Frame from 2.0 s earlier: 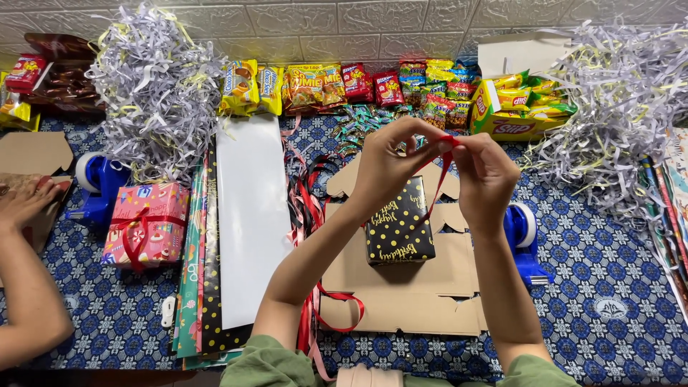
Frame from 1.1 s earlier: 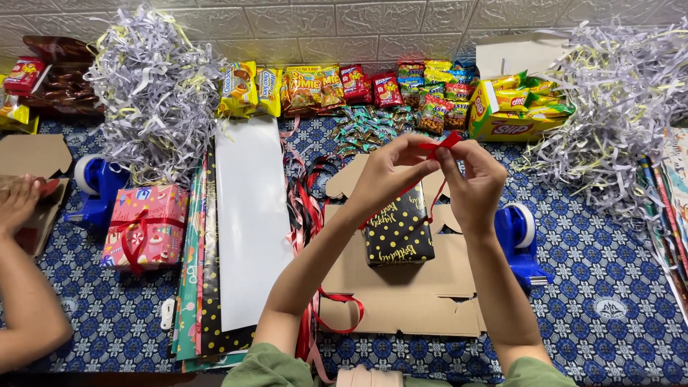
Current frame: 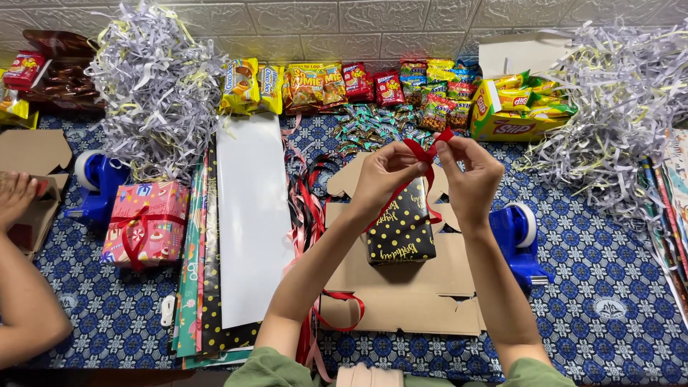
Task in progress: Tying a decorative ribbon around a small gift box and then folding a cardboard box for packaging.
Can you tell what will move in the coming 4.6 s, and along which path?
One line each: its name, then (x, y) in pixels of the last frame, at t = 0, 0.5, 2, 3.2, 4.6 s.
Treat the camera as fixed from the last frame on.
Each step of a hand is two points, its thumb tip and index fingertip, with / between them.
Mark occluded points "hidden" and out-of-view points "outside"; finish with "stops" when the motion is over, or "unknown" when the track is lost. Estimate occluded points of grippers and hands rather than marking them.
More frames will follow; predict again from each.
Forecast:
red satin ribbon: (426, 158) (425, 157) (420, 160) (404, 207) (395, 213)
left hand: (430, 167)/(423, 153) (426, 167)/(414, 148) (424, 155)/(414, 131) (314, 186)/(325, 190) (307, 189)/(313, 199)
right hand: (436, 143)/(441, 140) (434, 146)/(428, 136) (419, 166)/(415, 168) (532, 196)/(526, 195) (466, 223)/(461, 218)

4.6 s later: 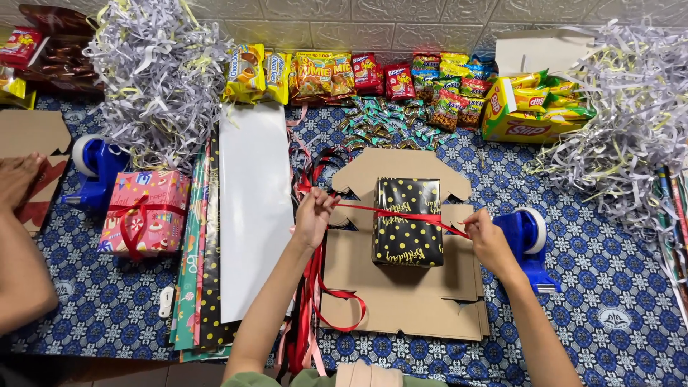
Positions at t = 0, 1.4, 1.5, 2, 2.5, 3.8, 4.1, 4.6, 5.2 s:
black polka-dot gift box: (409, 223) (404, 244) (404, 244) (405, 245) (406, 245) (405, 246) (403, 247) (404, 249) (410, 238)
red satin ribbon: (400, 215) (397, 238) (397, 238) (402, 231) (409, 234) (405, 242) (404, 242) (403, 244) (408, 235)
left hand: (310, 187)/(317, 197) (362, 256)/(356, 255) (363, 239)/(364, 252) (378, 215)/(380, 240) (385, 230)/(379, 245) (381, 244)/(381, 259) (380, 238)/(372, 255) (375, 240)/(370, 246) (380, 238)/(373, 248)
right hand: (472, 229)/(467, 224) (436, 242)/(457, 255) (438, 242)/(459, 253) (437, 245)/(446, 257) (444, 241)/(444, 250) (426, 240)/(439, 252) (427, 241)/(440, 253) (428, 243)/(443, 255) (433, 230)/(456, 238)

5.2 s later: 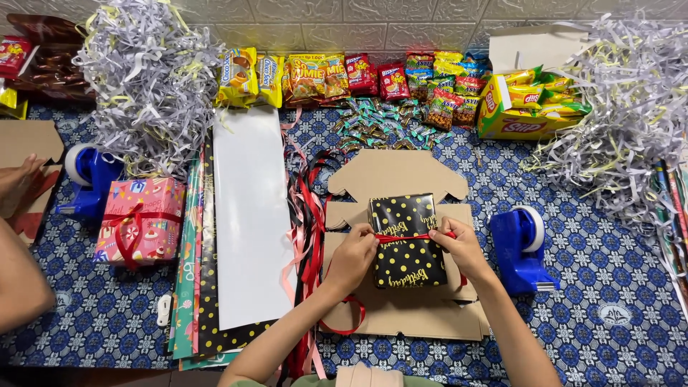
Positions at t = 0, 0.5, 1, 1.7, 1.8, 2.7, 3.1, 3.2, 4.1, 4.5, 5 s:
red satin ribbon: (405, 238) (407, 239) (399, 235) (394, 237) (391, 240) (413, 238) (414, 234) stops
left hand: (377, 241)/(370, 251) (376, 235)/(369, 245) (373, 234)/(369, 246) (371, 246)/(371, 249) (372, 250)/(373, 252) (411, 244)/(412, 242) (420, 240)/(412, 241) (421, 239)/(412, 242) (414, 230)/(407, 232) (421, 235)/(414, 234) (411, 235)/(411, 230)
right hand: (430, 232)/(454, 240) (431, 236)/(446, 242) (433, 238)/(413, 236) (428, 241)/(409, 238) (428, 240)/(410, 239) (430, 240)/(418, 240) (431, 241)/(421, 241) (431, 241)/(421, 241) (431, 241)/(419, 237) stops

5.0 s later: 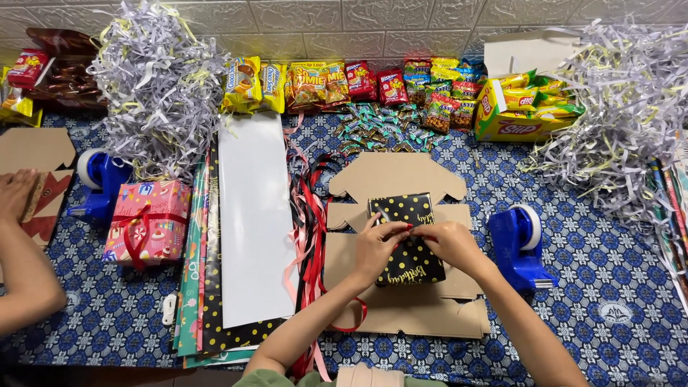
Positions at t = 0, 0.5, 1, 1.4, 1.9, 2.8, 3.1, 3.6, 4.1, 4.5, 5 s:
left hand: (408, 232)/(408, 227) (406, 236)/(410, 230) (405, 235)/(408, 225) (404, 235)/(406, 225) (407, 232)/(406, 220) (401, 229)/(403, 213) (402, 228)/(392, 225) (403, 226)/(404, 225) (397, 228)/(401, 227) (405, 226)/(405, 222) (407, 220)/(399, 222)
right hand: (426, 239)/(415, 234) (429, 237)/(420, 223) (433, 232)/(437, 242) (427, 251)/(431, 254) (414, 229)/(415, 231) (408, 229)/(409, 217) (407, 231)/(409, 222) (408, 231)/(408, 225) (401, 234)/(402, 216) (408, 231)/(407, 221) (407, 232)/(410, 228)

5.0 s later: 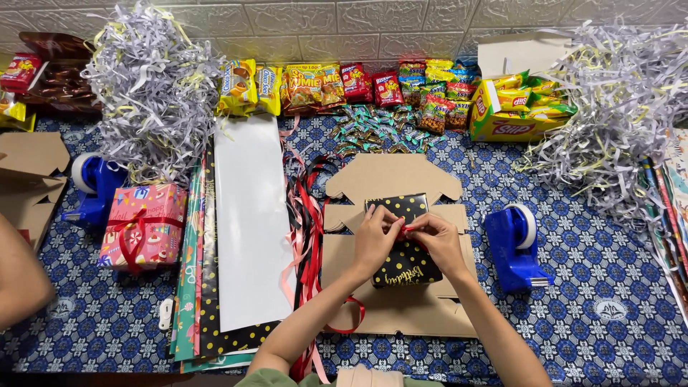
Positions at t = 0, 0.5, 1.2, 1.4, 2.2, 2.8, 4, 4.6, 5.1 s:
left hand: (404, 220)/(396, 223) (399, 226)/(404, 228) (402, 230)/(401, 235) (399, 239)/(398, 241) (406, 233)/(399, 225) (391, 220)/(380, 222) (370, 225)/(366, 230) (366, 223)/(366, 229) (381, 233)/(370, 218)
right hand: (405, 232)/(407, 228) (405, 231)/(408, 226) (405, 229)/(407, 226) (402, 231)/(405, 227) (405, 229)/(405, 224) (418, 221)/(420, 221) (419, 224)/(421, 227) (424, 223)/(430, 226) (425, 213)/(425, 204)

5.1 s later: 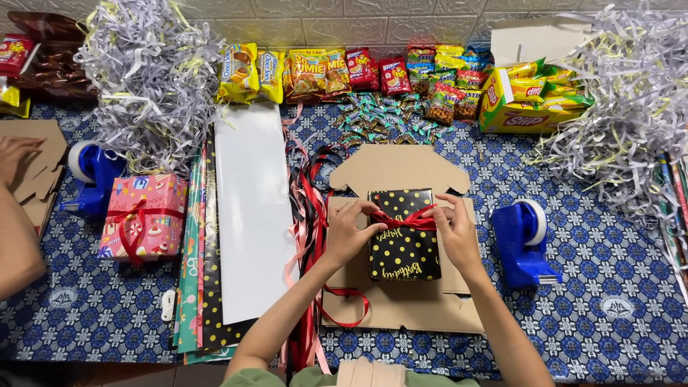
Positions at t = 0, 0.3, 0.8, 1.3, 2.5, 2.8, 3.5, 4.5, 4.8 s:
red satin ribbon: (404, 223) (401, 220) (385, 218) (391, 213) (405, 239) (408, 239) (406, 232) (405, 218) (404, 219)
left hand: (388, 227)/(377, 211) (383, 220)/(379, 212) (380, 226)/(376, 212) (381, 220)/(381, 205) (382, 226)/(404, 203) (415, 220)/(428, 215) (427, 229)/(421, 219) (412, 191)/(421, 183) (412, 194)/(414, 186)
right hand: (434, 207)/(435, 198) (413, 206)/(416, 198) (389, 230)/(380, 203) (394, 215)/(393, 209) (405, 255)/(401, 258) (405, 255)/(402, 256) (406, 255)/(402, 257) (388, 241)/(402, 254) (389, 249)/(401, 244)

